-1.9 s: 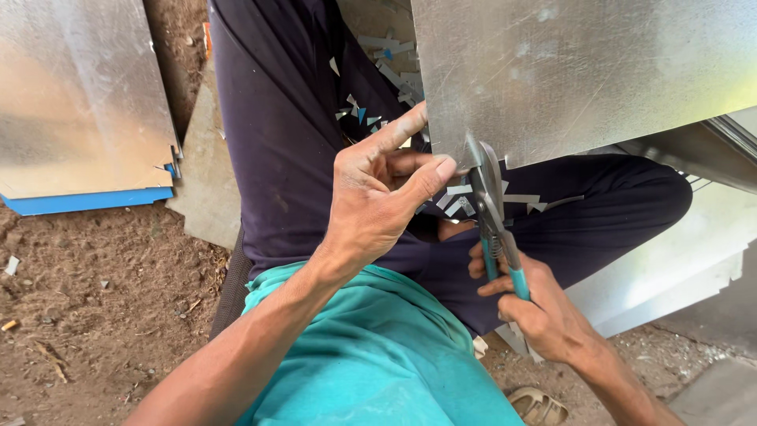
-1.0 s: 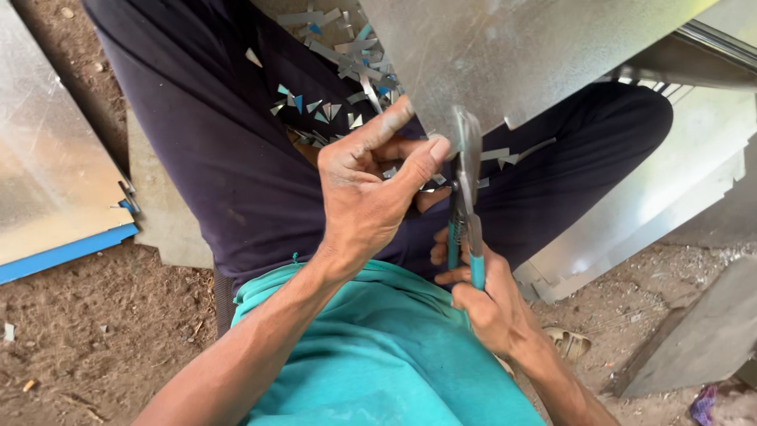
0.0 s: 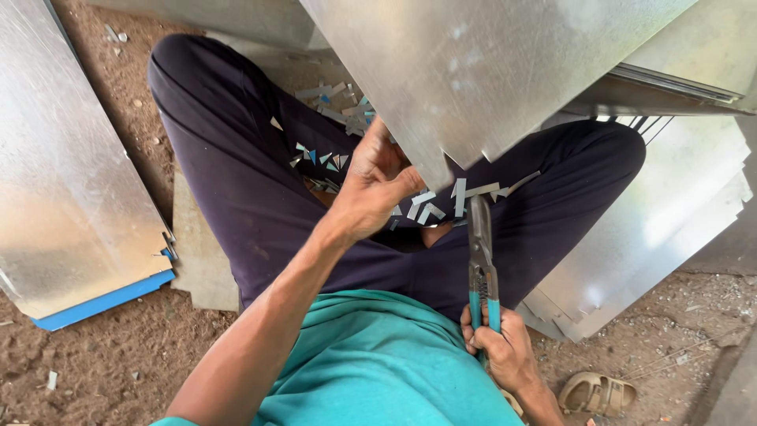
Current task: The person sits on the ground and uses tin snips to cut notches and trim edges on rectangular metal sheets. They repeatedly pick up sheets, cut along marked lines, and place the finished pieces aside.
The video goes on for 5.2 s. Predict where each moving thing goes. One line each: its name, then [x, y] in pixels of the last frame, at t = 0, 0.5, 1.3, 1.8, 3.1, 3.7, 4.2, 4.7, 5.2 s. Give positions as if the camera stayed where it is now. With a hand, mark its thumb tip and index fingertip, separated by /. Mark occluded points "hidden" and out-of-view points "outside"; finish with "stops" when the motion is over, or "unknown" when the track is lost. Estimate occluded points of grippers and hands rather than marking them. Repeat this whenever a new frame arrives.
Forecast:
tin snips with teal handles: [481, 263] [474, 265] [469, 258] [512, 256] [487, 246] [441, 263] [425, 244] [439, 275] [431, 238]
shiny scratched metal sheet: [479, 59] [472, 65] [461, 54] [405, 50] [405, 103] [481, 112] [506, 67] [480, 23] [211, 34]
left hand: [427, 172]/[419, 108] [428, 186]/[432, 156] [404, 163]/[415, 146] [411, 117]/[433, 112] [486, 180]/[480, 178] [351, 192]/[350, 174] [380, 196]/[356, 183] [358, 114]/[386, 134] [293, 139]/[305, 173]
right hand: [479, 336]/[465, 325] [476, 333]/[462, 325] [472, 324]/[458, 318] [483, 318]/[470, 301] [465, 309]/[455, 291] [455, 335]/[435, 302] [451, 300]/[443, 295] [447, 316]/[441, 315] [440, 297]/[435, 292]

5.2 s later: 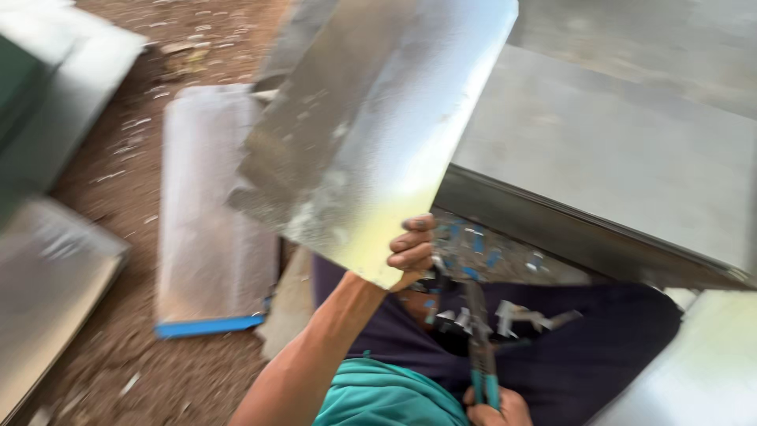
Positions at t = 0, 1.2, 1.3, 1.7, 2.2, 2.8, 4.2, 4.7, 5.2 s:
tin snips with teal handles: [480, 343] [452, 310] [452, 316] [446, 305] [442, 312] [496, 325] [490, 324] [492, 307] [501, 313]
shiny scratched metal sheet: [373, 130] [171, 202] [196, 209] [204, 202] [229, 176] stops
dull grey metal sheet: [615, 160] [615, 160] [615, 160] [615, 160] [615, 160] [570, 131] [592, 167] [556, 181] [504, 169]
left hand: [401, 202]/[402, 226] [39, 126]/[73, 105] [77, 127]/[108, 120] [235, 248]/[187, 249] [328, 153]/[331, 135] [424, 189]/[423, 185] [451, 224]/[456, 214] [449, 223]/[459, 205] [447, 177]/[433, 216]
right hand: [473, 408]/[470, 401] [465, 373]/[456, 372] [464, 376]/[455, 371] [457, 374]/[447, 370] [448, 375]/[442, 374] [482, 383]/[470, 376] [477, 396]/[461, 357] [476, 371]/[466, 350] [496, 372]/[485, 350]

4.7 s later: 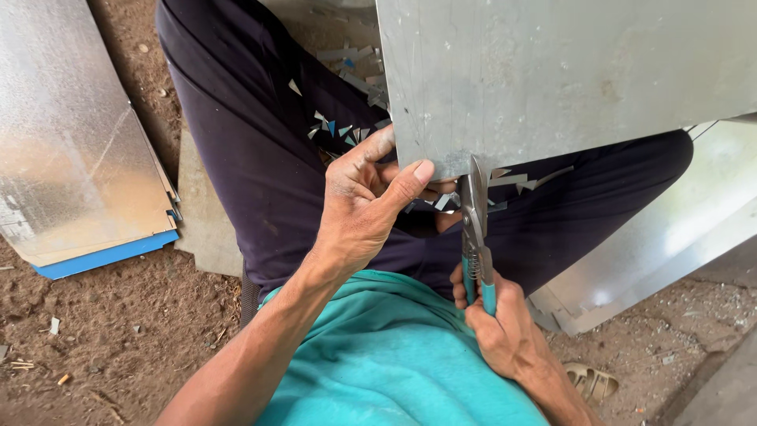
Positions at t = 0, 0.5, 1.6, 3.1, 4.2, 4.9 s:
tin snips with teal handles: [477, 234] [487, 238] [508, 235] [497, 229] [476, 233] [511, 259]
dull grey metal sheet: [568, 65] [565, 50] [526, 59] [408, 137] [429, 123] [489, 83]
left hand: [426, 170]/[432, 132] [410, 95]/[396, 156] [529, 170]/[523, 166] [401, 205]/[376, 143] [433, 192]/[408, 138] [442, 177]/[441, 130]
right hand: [475, 313]/[456, 287] [494, 308]/[475, 281] [469, 287]/[458, 268] [531, 317]/[488, 262] [479, 320]/[459, 276] [501, 335]/[485, 322]

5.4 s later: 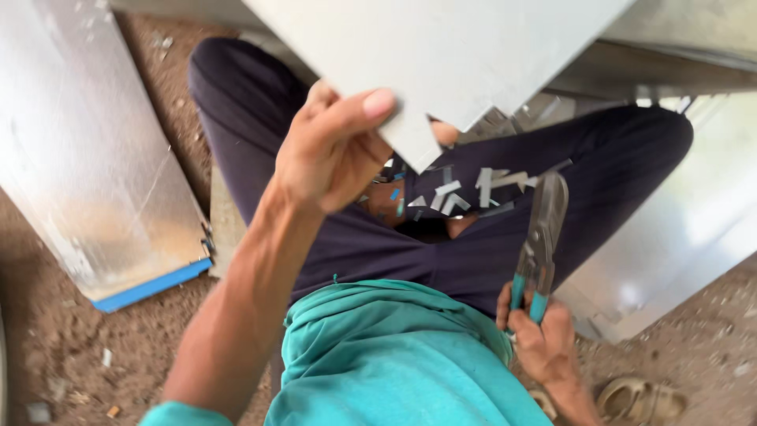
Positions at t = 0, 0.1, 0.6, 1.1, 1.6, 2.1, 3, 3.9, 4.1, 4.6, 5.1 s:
tin snips with teal handles: [536, 248] [544, 244] [526, 237] [524, 245] [518, 244] [448, 250] [468, 252] [445, 219] [440, 214] [474, 226] [498, 247]
dull grey metal sheet: [438, 47] [452, 51] [460, 81] [461, 80] [461, 89] [509, 86] outside [441, 34] [424, 50] [421, 46] [494, 33]
left hand: [393, 121]/[416, 114] [449, 135]/[452, 143] [529, 168]/[534, 169] [523, 173]/[520, 172] [524, 170]/[514, 178] [374, 176]/[375, 160] [545, 164]/[529, 166] [329, 191]/[322, 180] [325, 199]/[299, 198] [315, 33]/[308, 117] [431, 126]/[435, 146]
right hand: [516, 318]/[500, 297] [517, 319]/[500, 284] [498, 302]/[486, 270] [498, 313]/[489, 290] [495, 303]/[484, 290] [470, 324]/[448, 289] [478, 312]/[473, 309] [490, 286]/[462, 257] [495, 270]/[470, 248] [515, 271]/[519, 271] [509, 307]/[493, 292]

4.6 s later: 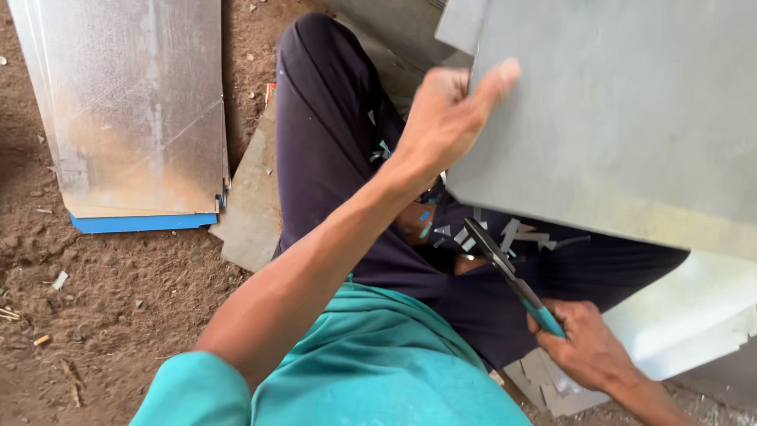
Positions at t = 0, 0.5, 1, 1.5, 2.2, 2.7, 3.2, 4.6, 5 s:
tin snips with teal handles: [511, 278] [528, 306] [508, 259] [507, 255] [558, 286] [522, 297] [509, 264] [560, 298] [570, 294]
dull grey metal sheet: [621, 106] [633, 122] [628, 143] [614, 149] [563, 95] [557, 107] [577, 122] [607, 115] [595, 113]
left hand: [526, 56]/[467, 121] [544, 174]/[531, 193] [485, 162]/[491, 159] [530, 99]/[490, 131] [627, 221]/[614, 218] [603, 180]/[588, 179] [496, 205]/[496, 149] [634, 249]/[619, 256] [637, 252]/[622, 257]
right hand: [537, 335]/[539, 336] [523, 366]/[507, 345] [504, 333]/[485, 307] [509, 321]/[499, 323] [520, 335]/[512, 309] [502, 355]/[486, 326] [519, 341]/[488, 287] [514, 346]/[511, 304] [526, 339]/[516, 318]

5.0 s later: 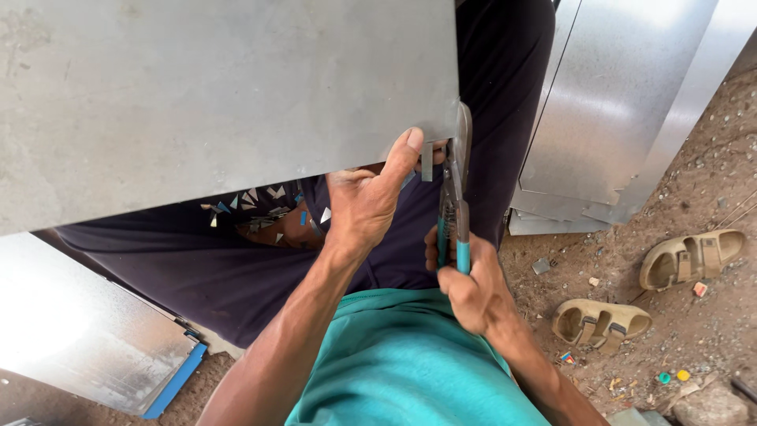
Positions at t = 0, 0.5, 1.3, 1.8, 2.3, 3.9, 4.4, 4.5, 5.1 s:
tin snips with teal handles: [455, 192] [455, 217] [453, 223] [444, 229] [442, 253] [447, 233] [432, 221] [424, 224] [439, 221]
dull grey metal sheet: [225, 89] [122, 70] [284, 41] outside outside hidden [677, 149] [726, 147] [688, 161]
left hand: [419, 137]/[424, 145] [396, 165]/[381, 162] [388, 268]/[412, 230] [25, 134]/[102, 79] [543, 97]/[549, 104] unknown
right hand: [446, 275]/[433, 257] [474, 275]/[472, 266] [473, 279]/[463, 272] [464, 284]/[456, 282] [455, 294]/[452, 294] [463, 278]/[456, 284] [443, 272]/[453, 265] [443, 275]/[451, 270] [455, 285]/[454, 280]

